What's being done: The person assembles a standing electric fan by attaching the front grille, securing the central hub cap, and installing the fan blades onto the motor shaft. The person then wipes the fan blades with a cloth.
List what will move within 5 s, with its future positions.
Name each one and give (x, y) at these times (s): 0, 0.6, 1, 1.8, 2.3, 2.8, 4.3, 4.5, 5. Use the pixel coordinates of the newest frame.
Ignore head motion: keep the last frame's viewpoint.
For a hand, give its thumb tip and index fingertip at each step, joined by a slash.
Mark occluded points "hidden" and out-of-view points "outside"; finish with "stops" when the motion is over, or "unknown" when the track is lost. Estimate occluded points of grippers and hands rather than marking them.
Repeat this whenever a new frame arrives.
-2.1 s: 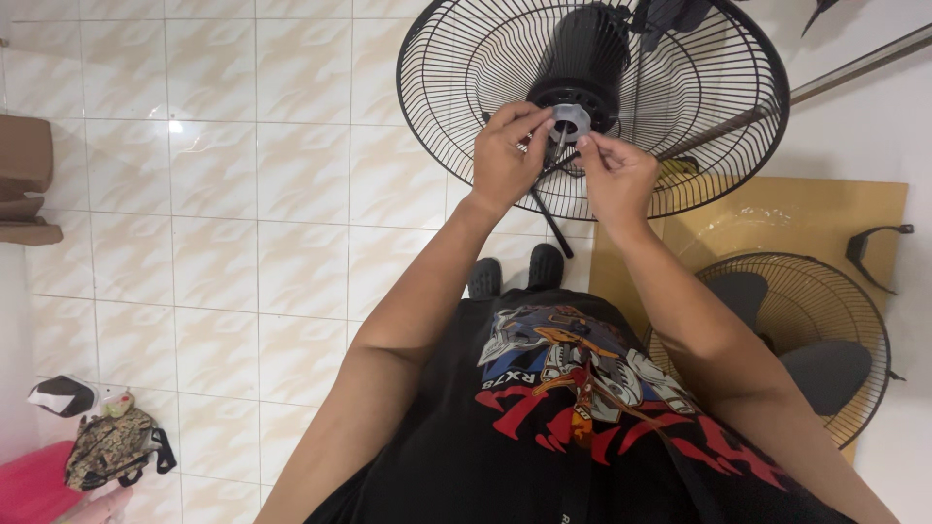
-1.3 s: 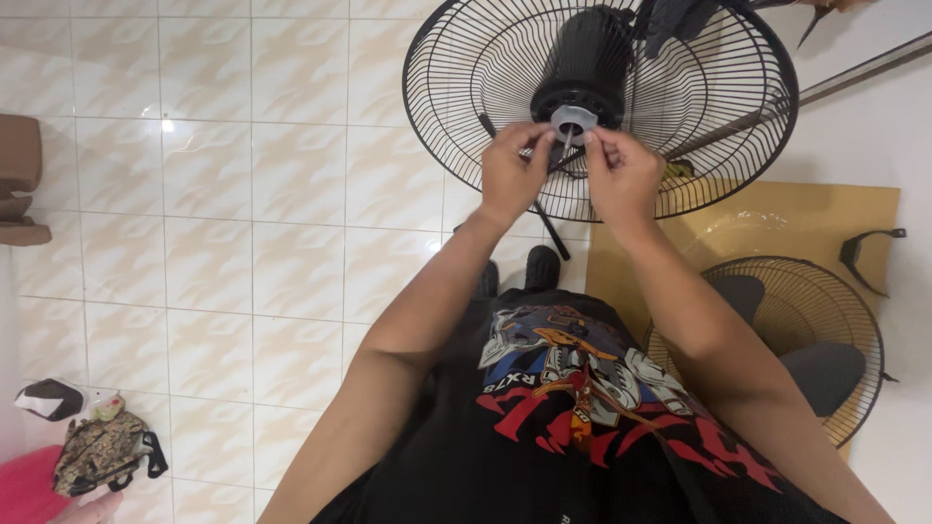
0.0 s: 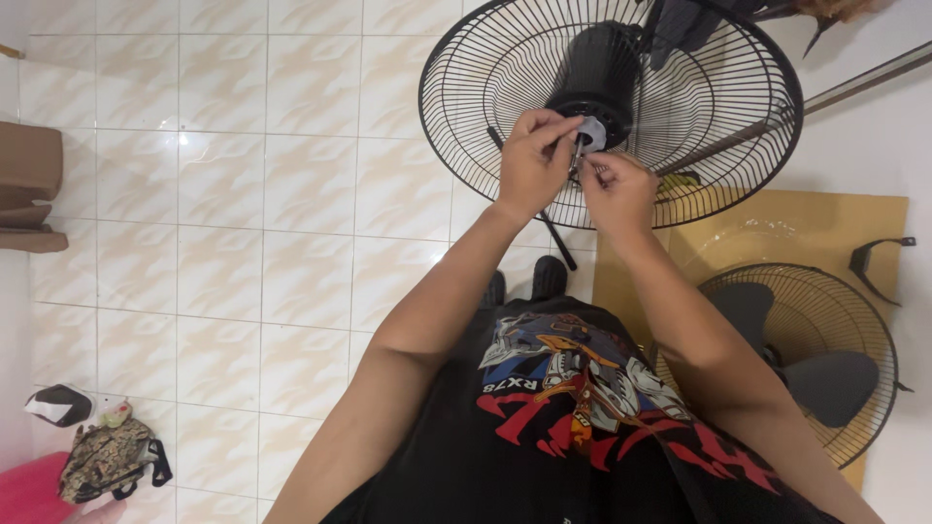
left hand: (572, 134)/(579, 120) (600, 150)/(603, 132) (574, 153)/(565, 131) (569, 153)/(563, 130) (571, 150)/(580, 127) (572, 140)/(577, 121) (564, 152)/(568, 123) stops
right hand: (587, 163)/(591, 156) (599, 168)/(606, 148) (591, 177)/(609, 141) (597, 170)/(613, 145) (598, 169)/(606, 149) (600, 150)/(609, 132) (594, 177)/(600, 148) (585, 184)/(589, 154) (600, 168)/(598, 118)

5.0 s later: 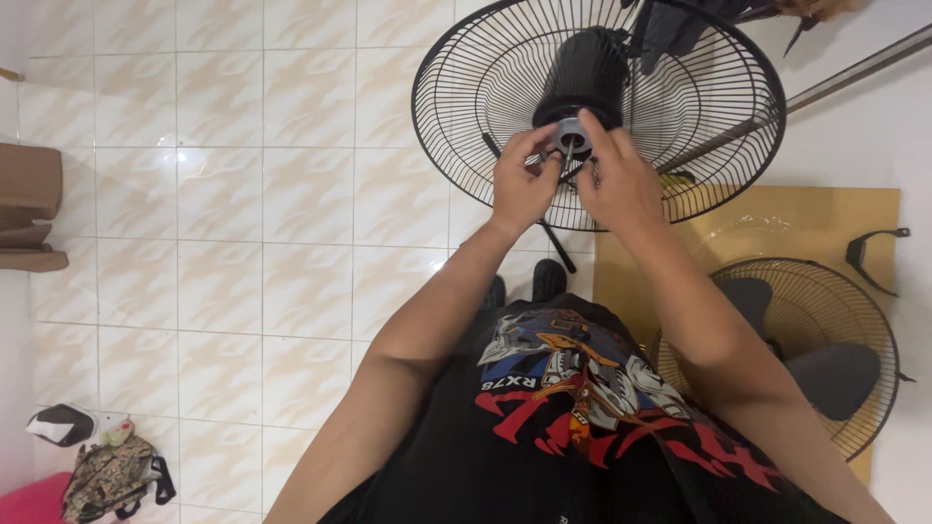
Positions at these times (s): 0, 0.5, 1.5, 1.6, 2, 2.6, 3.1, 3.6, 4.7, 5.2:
right hand: (590, 168)/(585, 119) (587, 178)/(597, 130) (561, 194)/(574, 147) (561, 196)/(573, 148) (584, 170)/(587, 123) (581, 173)/(593, 122) (581, 176)/(598, 125) (581, 179)/(595, 132) (575, 163)/(587, 133) (579, 158)/(586, 134)

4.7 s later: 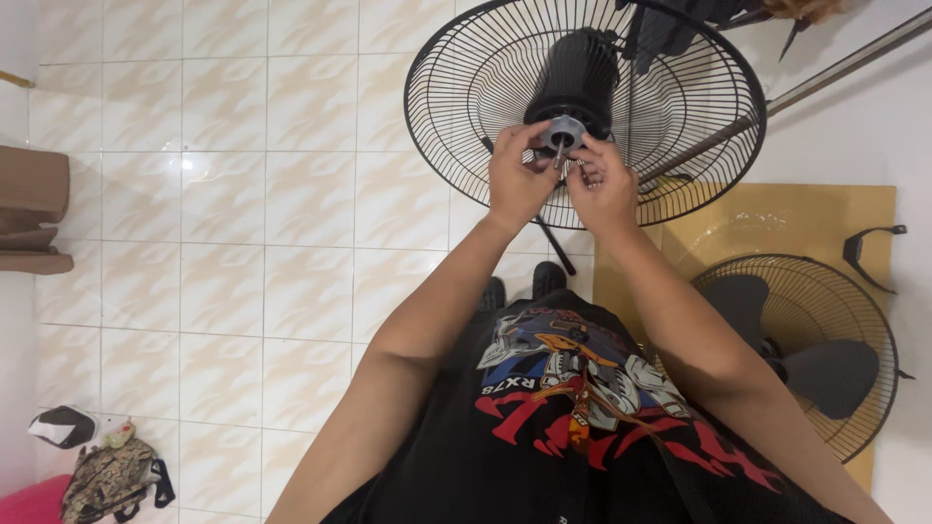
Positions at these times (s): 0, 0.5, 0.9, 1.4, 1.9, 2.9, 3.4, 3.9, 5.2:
left hand: (558, 160)/(550, 123) (561, 154)/(552, 118) (534, 140)/(547, 149) (547, 121)/(556, 157) (554, 120)/(552, 157) (567, 127)/(553, 163) (569, 131)/(556, 163) (571, 133)/(558, 163) (559, 122)/(553, 162)
right hand: (572, 167)/(584, 136) (576, 161)/(582, 137) (582, 161)/(579, 117) (573, 158)/(571, 120) (573, 158)/(577, 124) (569, 162)/(583, 128) stops

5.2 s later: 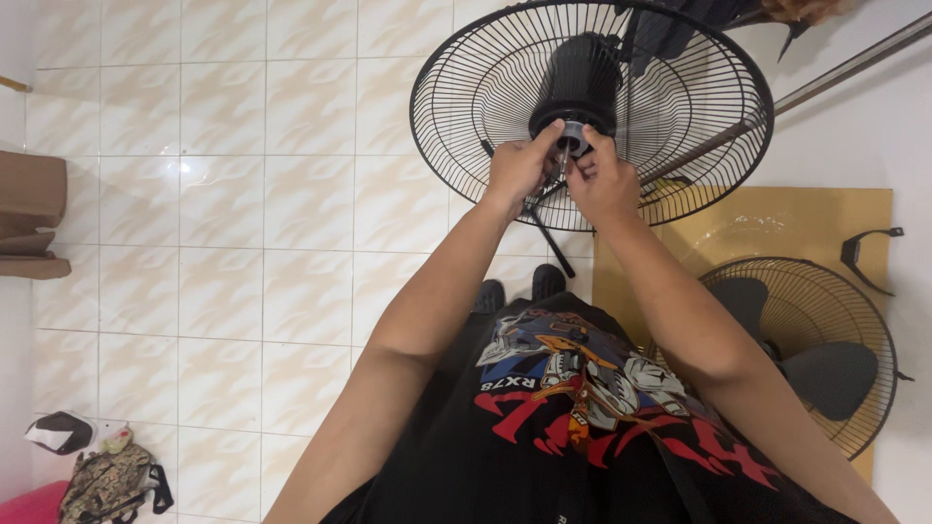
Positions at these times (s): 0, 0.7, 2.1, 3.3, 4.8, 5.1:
grey plastic lock nut: (572, 138) (568, 137) (577, 131) (580, 130) (622, 115) (622, 115)
left hand: (557, 122)/(552, 162) (541, 145)/(542, 143) (566, 119)/(558, 153) (580, 146)/(569, 159) (597, 143)/(598, 165) (593, 161)/(590, 173)
right hand: (568, 160)/(586, 128) (585, 203)/(589, 195) (594, 122)/(570, 155) (595, 119)/(579, 150) (613, 161)/(597, 178) (611, 244)/(601, 253)

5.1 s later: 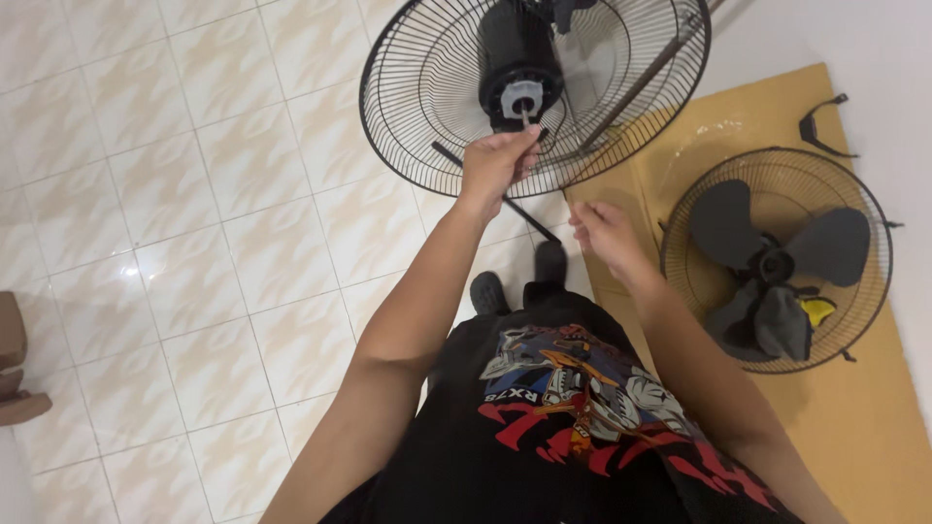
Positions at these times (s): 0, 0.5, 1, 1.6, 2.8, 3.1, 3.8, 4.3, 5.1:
black three-blade fan propeller: (773, 265) (773, 265) (773, 265) (719, 221) (644, 226) (617, 210) (630, 214) (668, 207) (631, 196)
grey and yellow cloth: (789, 320) (789, 320) (735, 252) (734, 257) (679, 280) (671, 273) (628, 187) (678, 77) (640, 191)
left hand: (534, 131)/(536, 144) (566, 233)/(565, 244) (606, 252)/(613, 283) (609, 274)/(606, 288) (616, 243)/(612, 236) (592, 221)/(587, 214) (612, 214)/(601, 213) (643, 206)/(626, 202) (634, 226)/(596, 192)
right hand: (580, 206)/(573, 217) (625, 252)/(618, 255) (687, 270)/(700, 260) (668, 290)/(739, 241) (651, 285)/(661, 269) (652, 279)/(666, 254) (625, 194)/(618, 179) (663, 112)/(669, 83) (635, 204)/(626, 187)

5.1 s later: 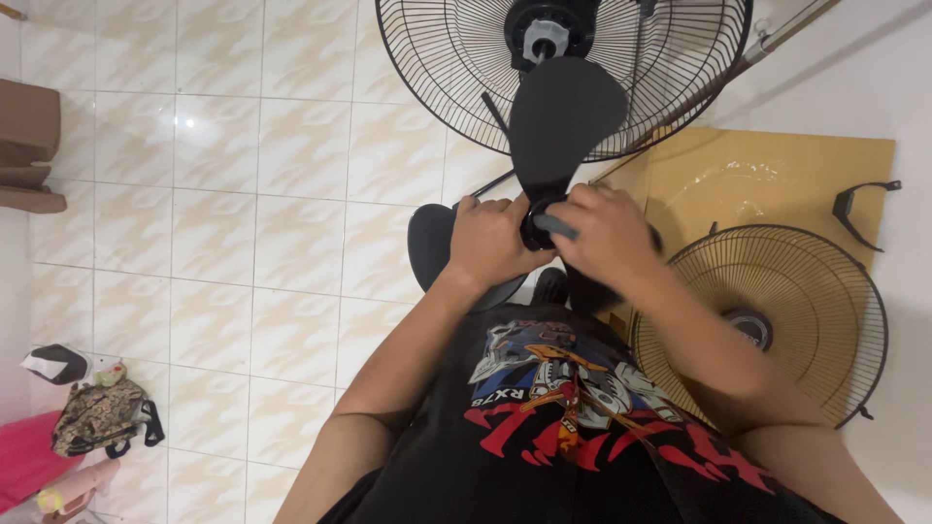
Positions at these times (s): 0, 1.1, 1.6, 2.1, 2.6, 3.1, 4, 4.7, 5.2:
black three-blade fan propeller: (543, 227) (539, 227) (538, 222) (548, 228) (546, 220) (526, 197) (544, 210) (502, 200) (482, 193)
grey and yellow cloth: (555, 224) (577, 251) (549, 256) (559, 241) (582, 264) (605, 234) (590, 204) (682, 203) (588, 281)
left hand: (552, 255)/(526, 210) (547, 262)/(519, 211) (532, 240)/(519, 192) (550, 259)/(532, 199) (543, 251)/(530, 193) (540, 230)/(507, 175) (566, 244)/(541, 199) (527, 229)/(506, 193) (498, 224)/(470, 166)
right hand: (556, 235)/(551, 215) (563, 237)/(555, 214) (545, 271)/(534, 242) (555, 259)/(556, 219) (569, 243)/(559, 226) (597, 231)/(605, 202) (589, 210)/(590, 179) (694, 182)/(691, 169) (579, 288)/(575, 272)

